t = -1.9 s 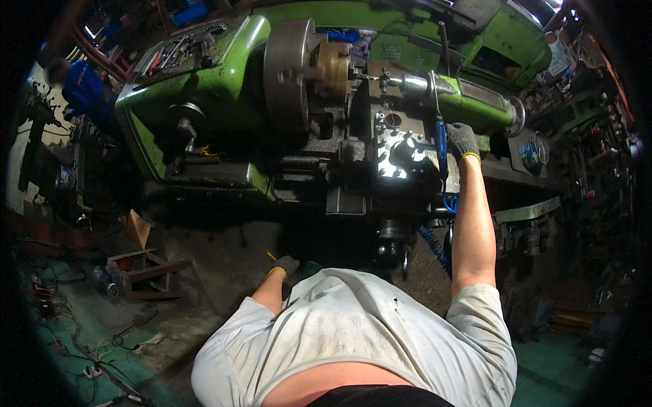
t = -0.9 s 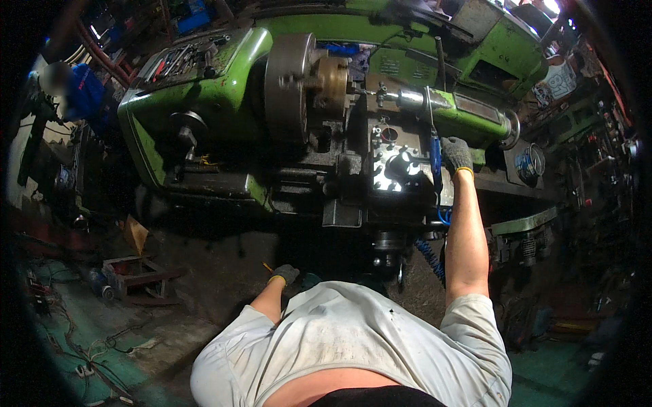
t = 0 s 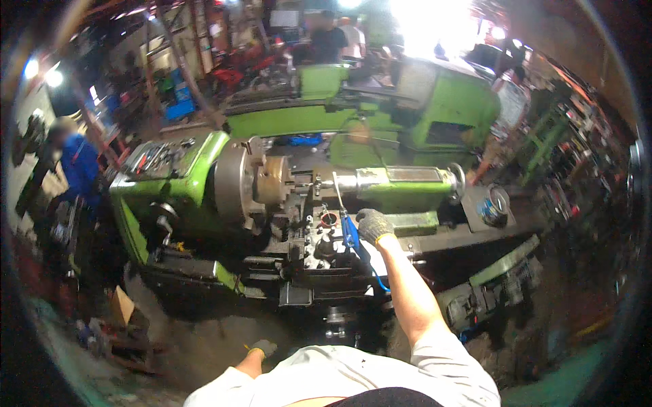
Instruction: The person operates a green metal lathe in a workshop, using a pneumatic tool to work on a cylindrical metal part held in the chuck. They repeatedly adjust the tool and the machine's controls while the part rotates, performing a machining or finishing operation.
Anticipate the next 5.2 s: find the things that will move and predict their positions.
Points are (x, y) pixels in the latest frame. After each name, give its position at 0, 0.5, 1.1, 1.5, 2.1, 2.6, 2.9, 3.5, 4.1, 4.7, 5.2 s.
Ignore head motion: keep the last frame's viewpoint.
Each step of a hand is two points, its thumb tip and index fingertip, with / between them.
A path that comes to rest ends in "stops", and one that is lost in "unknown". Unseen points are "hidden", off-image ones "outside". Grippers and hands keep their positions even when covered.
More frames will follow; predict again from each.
blue air blow gun: (349, 230) (349, 230) (349, 230) (349, 230) (349, 230) (349, 230) (349, 230) (349, 230) (373, 212) (406, 168) (343, 168)
left hand: (274, 348)/(268, 349) (293, 350)/(289, 350) (273, 360)/(271, 361) (277, 348)/(275, 348) (285, 351)/(280, 351) (283, 345)/(278, 347) (273, 333)/(270, 335) (236, 288)/(231, 288) (263, 318)/(254, 314) (285, 258)/(278, 243) (342, 246)/(335, 224)
right hand: (361, 222)/(357, 218) (356, 222)/(350, 218) (370, 216)/(366, 215) (376, 217)/(372, 215) (376, 220)/(372, 219) (374, 220)/(370, 219) (375, 220)/(372, 219) (361, 239)/(376, 209) (369, 227)/(377, 209) (401, 181)/(396, 167) (354, 186)/(335, 171)

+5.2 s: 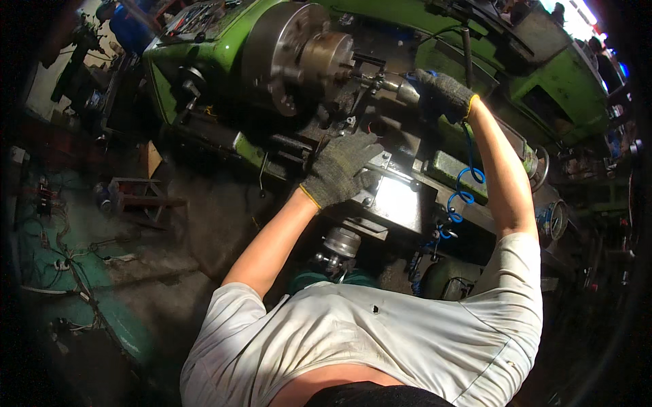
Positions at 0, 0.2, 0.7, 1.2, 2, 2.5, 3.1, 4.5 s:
blue air blow gun: (423, 79) (417, 73) (414, 75) (413, 71) (397, 103) (382, 105) stops
right hand: (428, 107)/(411, 78) (418, 94)/(409, 76) (416, 86)/(403, 72) (411, 68)/(404, 74) (393, 113)/(391, 90) (383, 117)/(386, 97) (373, 126)/(384, 100) (376, 120)/(384, 101)

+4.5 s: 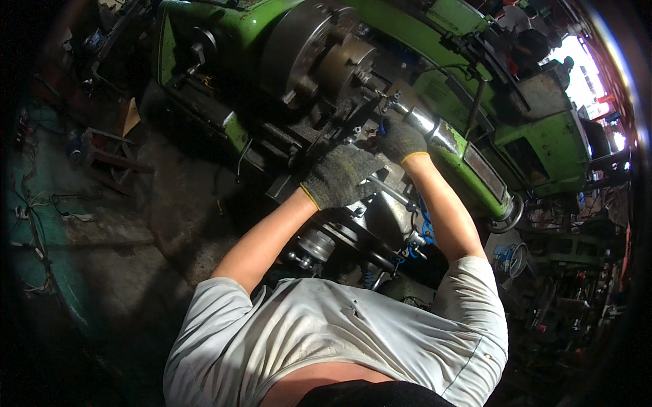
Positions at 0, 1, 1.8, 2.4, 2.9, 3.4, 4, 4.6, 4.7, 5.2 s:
blue air blow gun: (384, 125) (384, 123) (384, 126) (414, 183) (440, 180) (400, 181) stops
lathe control lever with black knob: (240, 161) (240, 161) (240, 161) (243, 158) (241, 150) (248, 139) stops
left hand: (375, 189)/(382, 163) (375, 187)/(381, 164) (375, 187)/(381, 161) (247, 174)/(236, 175) (235, 152)/(241, 158) (326, 144)/(334, 126) (364, 162)/(365, 143) (370, 155)/(385, 132) (369, 155)/(385, 133) (368, 162)/(380, 136)
right hand: (376, 135)/(387, 119) (380, 132)/(387, 117) (376, 137)/(390, 117) (406, 198)/(432, 176) (423, 195)/(462, 182) (421, 154)/(425, 150) (382, 130)/(388, 133) (395, 153)/(397, 148) (394, 155)/(396, 146) (392, 162)/(390, 152)

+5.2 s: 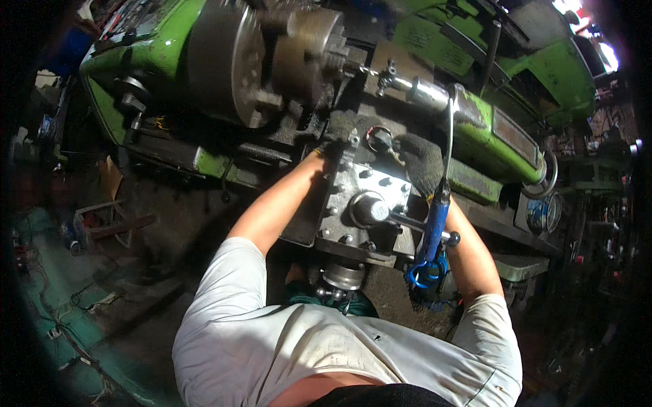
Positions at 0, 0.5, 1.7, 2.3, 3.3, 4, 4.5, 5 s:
small metal-banded brush: (385, 138) (406, 65) (382, 56) (404, 100) (410, 61) (388, 72) (396, 41) (369, 73)
small red-rimmed cup: (379, 139) (361, 113) hidden (373, 119) (377, 134) stops
left hand: (375, 159)/(380, 123) (239, 189)/(227, 179) (367, 129)/(371, 124) (363, 119)/(368, 105) (335, 142)/(330, 123) (238, 199)/(231, 197) (237, 195)/(239, 198) (232, 186)/(221, 181)
right hand: (405, 152)/(398, 140) (416, 75)/(412, 73) (398, 79)/(391, 62) (418, 113)/(415, 103) (418, 72)/(416, 69) (393, 90)/(398, 79) (411, 54)/(410, 49) (369, 97)/(372, 75)

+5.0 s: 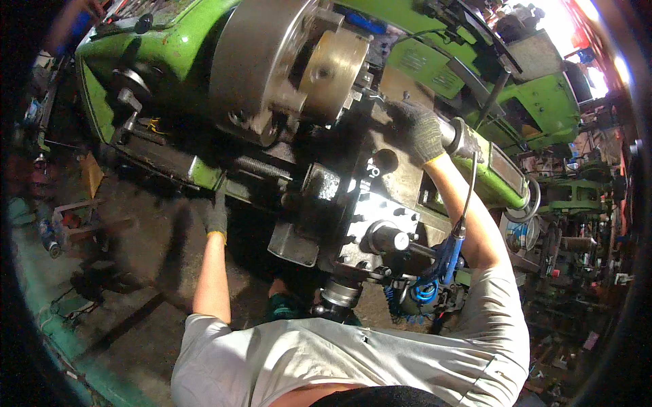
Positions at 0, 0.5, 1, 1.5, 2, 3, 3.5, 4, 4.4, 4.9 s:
small metal-banded brush: (385, 103) (376, 94) (388, 109) (434, 106) hidden hidden hidden hidden hidden hidden
left hand: (226, 198)/(212, 192) (233, 241)/(222, 243) (240, 245)/(228, 243) (239, 252)/(228, 249) (243, 245)/(235, 241) unknown
right hand: (382, 126)/(387, 105) (382, 120)/(386, 99) (391, 133)/(393, 123) (440, 123)/(438, 118) (406, 157)/(407, 152) (606, 292)/(614, 289) unknown

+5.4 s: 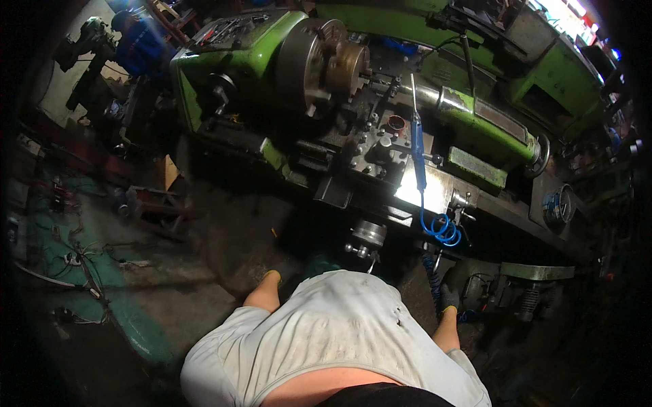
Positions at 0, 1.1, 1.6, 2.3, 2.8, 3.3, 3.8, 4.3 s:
left hand: (301, 263)/(296, 262) (291, 248)/(293, 246) (299, 239)/(300, 238) (305, 241)/(304, 241) stops
right hand: (444, 290)/(451, 288) (402, 299)/(404, 302) stops

